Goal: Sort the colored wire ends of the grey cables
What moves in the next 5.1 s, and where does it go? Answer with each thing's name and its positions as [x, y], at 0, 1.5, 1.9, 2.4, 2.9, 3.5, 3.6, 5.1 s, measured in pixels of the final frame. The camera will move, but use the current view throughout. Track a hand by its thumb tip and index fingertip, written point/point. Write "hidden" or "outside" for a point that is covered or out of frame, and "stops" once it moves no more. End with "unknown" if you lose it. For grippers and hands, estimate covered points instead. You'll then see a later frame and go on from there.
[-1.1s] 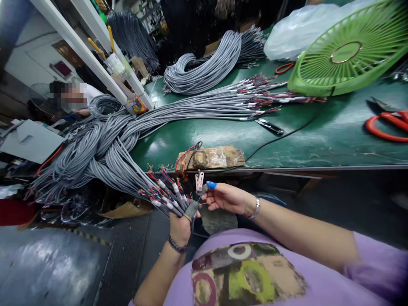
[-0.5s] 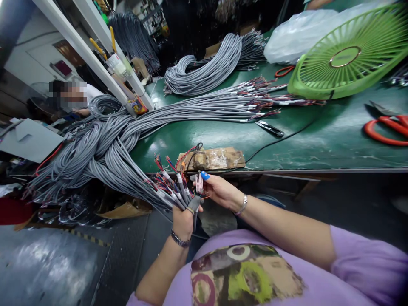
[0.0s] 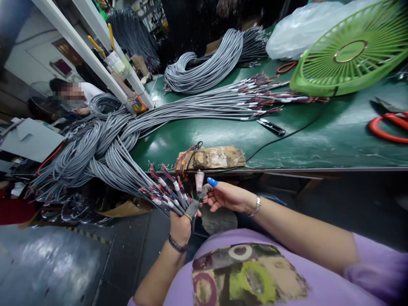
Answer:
left hand: [196, 201]/[198, 211] [194, 201]/[195, 205] [193, 199]/[195, 204] [200, 195]/[202, 200] [200, 197]/[201, 201] [200, 200]/[203, 206] [202, 202]/[203, 207] [201, 198]/[202, 202]
right hand: [204, 179]/[203, 196] [199, 199]/[204, 199] [203, 183]/[202, 188] [200, 169]/[195, 178] [204, 168]/[195, 179] [201, 194]/[202, 197] [200, 198]/[203, 200] [205, 168]/[195, 181]

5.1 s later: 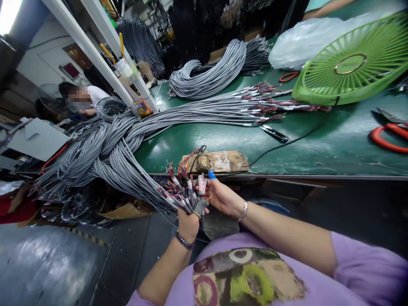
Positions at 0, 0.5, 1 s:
right hand: [209, 171]/[198, 185] [205, 186]/[203, 194] [206, 180]/[203, 188]

